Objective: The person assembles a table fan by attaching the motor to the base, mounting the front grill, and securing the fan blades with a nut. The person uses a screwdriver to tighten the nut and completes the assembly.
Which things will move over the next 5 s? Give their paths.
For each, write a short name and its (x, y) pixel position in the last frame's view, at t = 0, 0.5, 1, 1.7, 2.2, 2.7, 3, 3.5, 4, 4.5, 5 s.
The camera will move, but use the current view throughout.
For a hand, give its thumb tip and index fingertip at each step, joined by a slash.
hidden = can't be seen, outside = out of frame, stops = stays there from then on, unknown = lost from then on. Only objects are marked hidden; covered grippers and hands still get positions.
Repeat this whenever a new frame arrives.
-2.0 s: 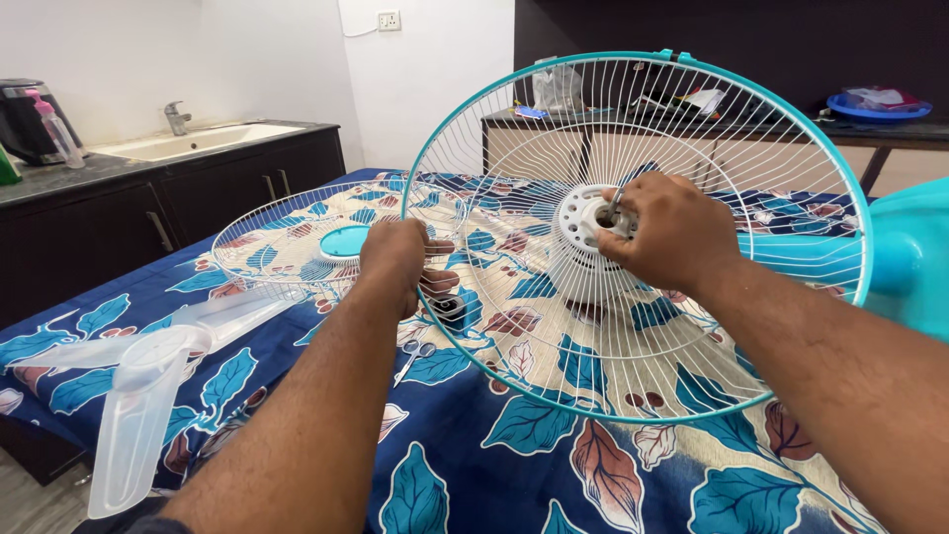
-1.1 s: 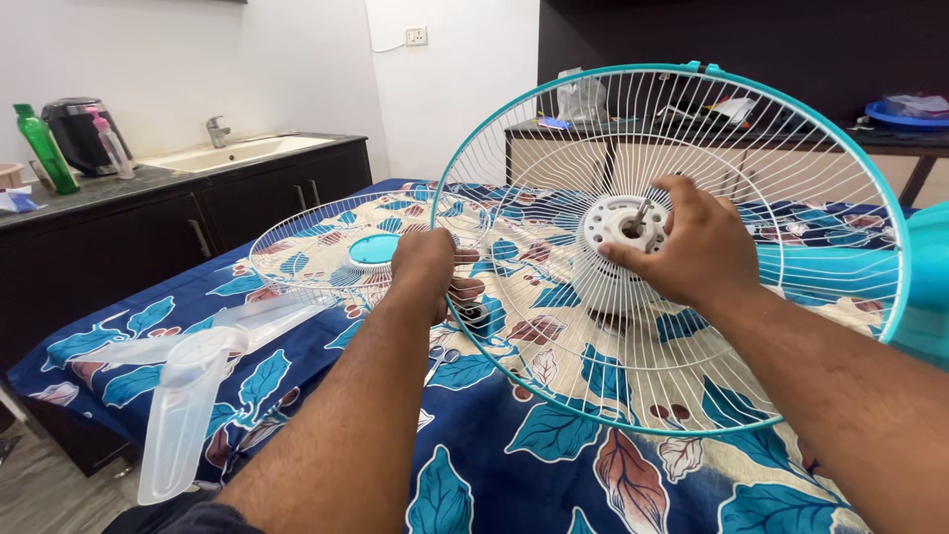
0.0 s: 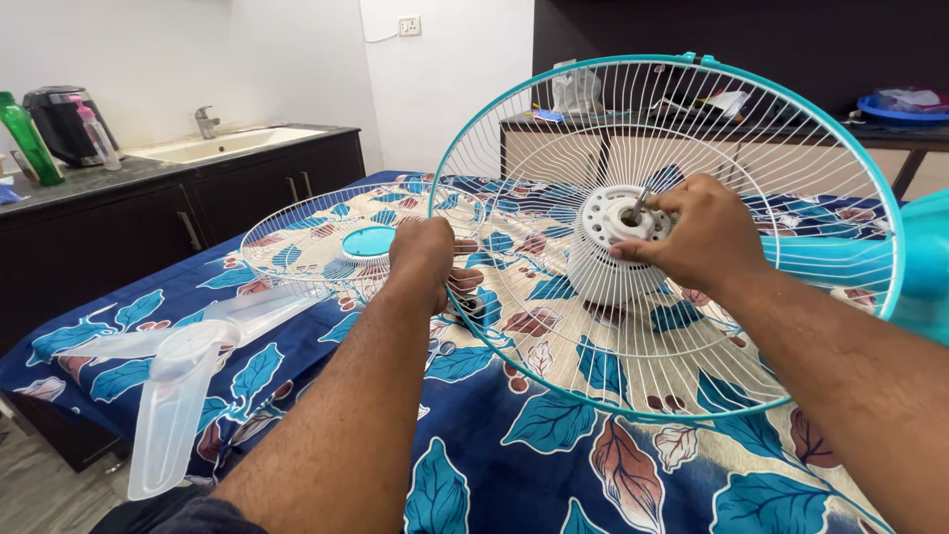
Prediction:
white plastic lock nut: (632, 218) (633, 218) (629, 214) (633, 220) (637, 214) (648, 227) (648, 227) (648, 227) (648, 227) (648, 227) (646, 247)
left hand: (441, 235)/(434, 233) (440, 235)/(433, 233) (440, 234)/(427, 228) (444, 231)/(440, 229) (450, 230)/(445, 232) (453, 212)/(451, 216) (462, 173)/(465, 184) (490, 142)/(474, 90) (623, 306)/(632, 202) (638, 294)/(607, 194) (480, 218)/(428, 180)
right hand: (612, 264)/(657, 213) (617, 267)/(674, 212) (619, 270)/(670, 215) (623, 247)/(659, 219) (635, 251)/(670, 223) (676, 256)/(704, 198) (673, 271)/(717, 221) (673, 272)/(723, 223) (667, 280)/(698, 193) (664, 283)/(677, 254) (612, 280)/(668, 243)

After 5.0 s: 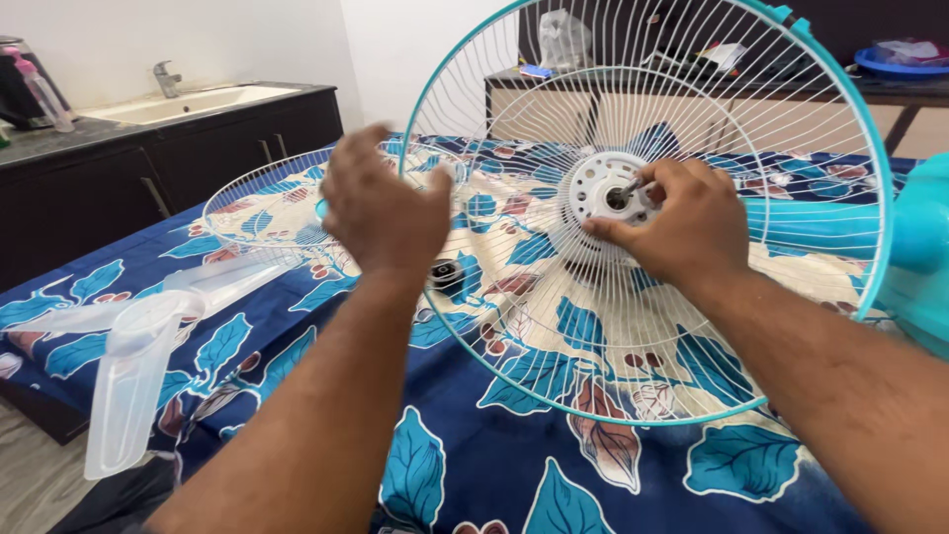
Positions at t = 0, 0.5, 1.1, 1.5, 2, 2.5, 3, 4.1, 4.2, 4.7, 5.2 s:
teal-rimmed wire fan grill: (638, 205) (634, 174) (628, 161) (622, 162) (623, 162) (621, 160) (623, 162) (626, 163) (626, 162) (625, 163) (628, 151)
white plastic lock nut: (618, 199) (616, 162) (612, 144) (611, 147) (614, 146) (609, 145) (611, 148) (610, 149) (612, 149) (611, 149) (615, 137)
teal fan base with white motor: (827, 227) (780, 209) (712, 196) (714, 197) (711, 196) (709, 199) (721, 207) (847, 159) (854, 156) (857, 154) (723, 193)
left hand: (447, 175)/(389, 135) (359, 172)/(457, 171) (474, 157)/(489, 157) (488, 196)/(502, 191) (491, 196)/(502, 200) (494, 196)/(506, 195) (492, 198)/(504, 201) (491, 204)/(502, 208) (490, 206)/(502, 210) (488, 205)/(507, 203) (517, 186)/(527, 192)
right hand: (586, 238)/(645, 197) (594, 184)/(639, 157) (625, 167)/(613, 137) (635, 164)/(616, 129) (619, 171)/(644, 137) (625, 185)/(650, 160) (611, 181)/(646, 118) (608, 183)/(622, 121) (615, 186)/(619, 138) (618, 185)/(629, 136) (616, 158)/(650, 141)

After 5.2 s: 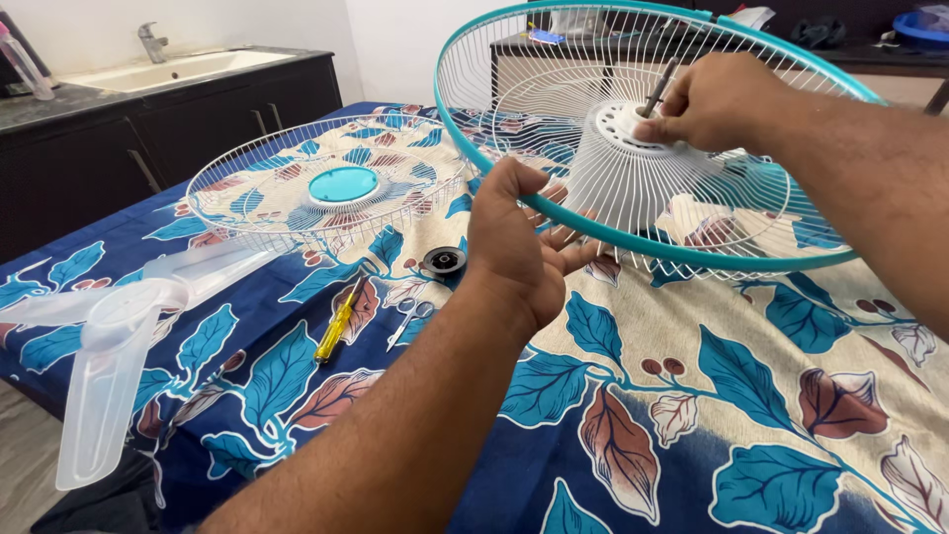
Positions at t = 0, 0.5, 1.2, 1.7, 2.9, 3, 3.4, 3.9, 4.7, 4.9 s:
teal-rimmed wire fan grill: (655, 136) (647, 142) (651, 145) (653, 146) (655, 168) (655, 170) (658, 172) (652, 177) stops
white plastic lock nut: (642, 120) (634, 126) (641, 129) (639, 129) (639, 148) (640, 151) (637, 157) (632, 158) (638, 162) (639, 163)
teal fan base with white motor: (771, 187) (754, 192) (752, 192) hidden (800, 214) (809, 215) (879, 191) (808, 233) stops
left hand: (533, 175)/(542, 181) (508, 176)/(527, 183) (507, 170)/(526, 179) (510, 192)/(542, 196) (483, 272)/(508, 227) (484, 273)/(507, 229) (477, 270)/(504, 231) (477, 273)/(501, 235) (478, 273)/(505, 240) (477, 274)/(504, 242)
right hand: (639, 143)/(677, 125) (630, 159)/(674, 141) (635, 153)/(660, 112) (614, 131)/(679, 132) (601, 140)/(666, 159) (610, 150)/(672, 158) (645, 203)/(688, 166) (605, 188)/(667, 176) (610, 190)/(639, 140) (607, 189)/(635, 135)

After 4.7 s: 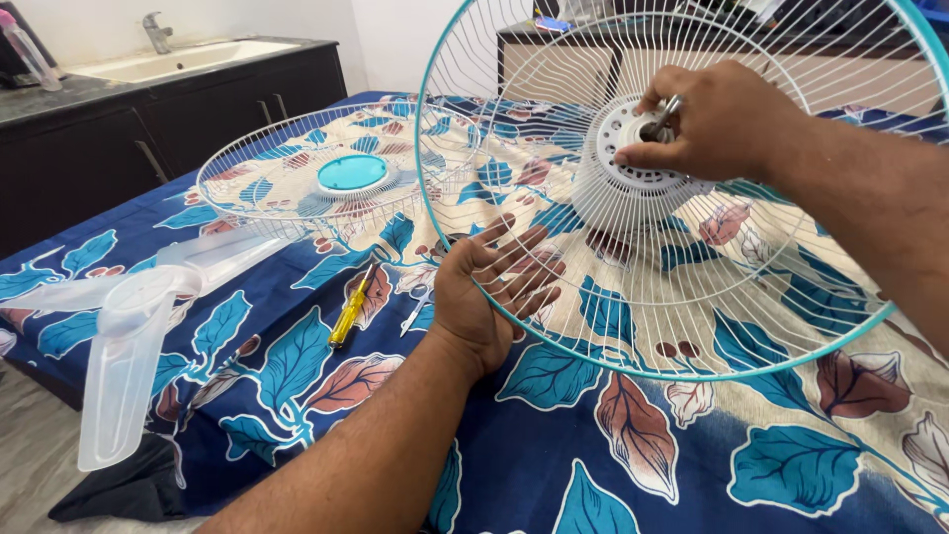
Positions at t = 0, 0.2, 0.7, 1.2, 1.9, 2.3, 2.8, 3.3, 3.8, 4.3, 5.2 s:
left hand: (490, 250)/(515, 217) (489, 251)/(515, 220) (491, 249)/(515, 217) (490, 250)/(516, 218) (493, 251)/(513, 217) (495, 254)/(520, 219) (493, 251)/(519, 218) (490, 250)/(519, 217) (485, 250)/(515, 220) (487, 254)/(516, 220) (473, 244)/(466, 229)
right hand: (623, 165)/(654, 113) (620, 163)/(649, 107) (614, 134)/(694, 105) (655, 184)/(699, 132) (613, 154)/(688, 158) (646, 176)/(671, 99) (666, 156)/(654, 111) (676, 172)/(659, 115) (654, 185)/(696, 124) (616, 175)/(676, 151) (632, 223)/(693, 160)

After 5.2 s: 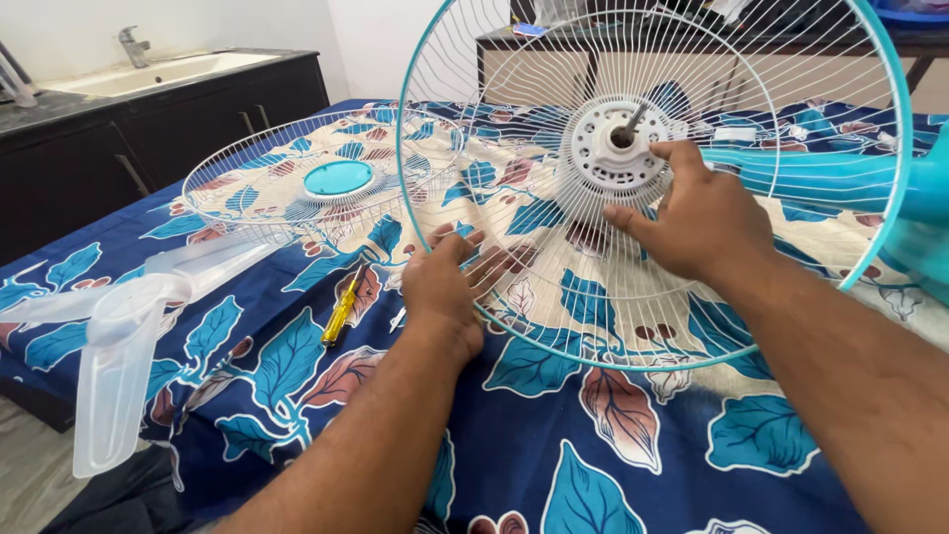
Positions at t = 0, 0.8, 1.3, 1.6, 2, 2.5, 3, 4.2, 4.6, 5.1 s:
translucent three-blade fan propeller: (132, 301) (132, 301) (118, 326) (26, 359) (7, 263) (427, 152) (719, 79) (689, 43) (658, 74) (644, 48)
left hand: (461, 243)/(454, 230) (265, 274)/(223, 259) (158, 394)/(91, 391) (93, 441)/outside (143, 405)/outside (491, 368)/(332, 285) (698, 413)/(643, 248) (517, 295)/(487, 254) stops
right hand: (612, 217)/(667, 155) (389, 344)/(400, 316) (322, 406)/(321, 335) (329, 403)/(340, 338) (320, 388)/(343, 301) (400, 338)/(539, 224) (697, 272)/(829, 163) (777, 175)/(756, 92) (774, 188)/(743, 111) (767, 182)/(746, 107)

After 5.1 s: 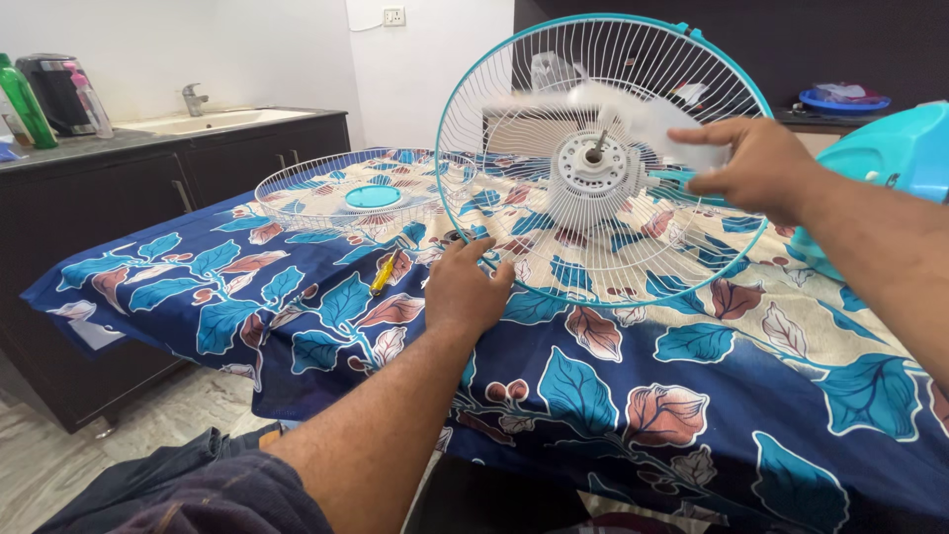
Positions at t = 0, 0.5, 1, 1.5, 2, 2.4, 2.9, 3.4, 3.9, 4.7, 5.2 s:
translucent three-blade fan propeller: (608, 104) (610, 122) (609, 129) (598, 127) (598, 142) stops
black round blade cap: (454, 239) (454, 239) (454, 239) (454, 239) (454, 239) (454, 239) (454, 239) (454, 239) (462, 231) (434, 214) (594, 170)
left hand: (509, 266)/(488, 240) (509, 268)/(491, 242) (511, 267)/(463, 224) (508, 269)/(441, 217) (498, 256)/(433, 216) (487, 243)/(434, 206) (379, 233)/(372, 229) (389, 255)/(384, 253) (460, 255)/(457, 239) (418, 217)/(443, 231) (573, 182)/(566, 193)
right hand: (692, 195)/(677, 145) (694, 201)/(677, 144) (692, 215)/(667, 142) (669, 216)/(615, 130) (565, 166)/(563, 142) (534, 273)/(545, 260) (504, 335)/(508, 324) (438, 343)/(438, 326) (444, 332)/(454, 326) (466, 247)/(469, 184) (599, 195)/(594, 159)

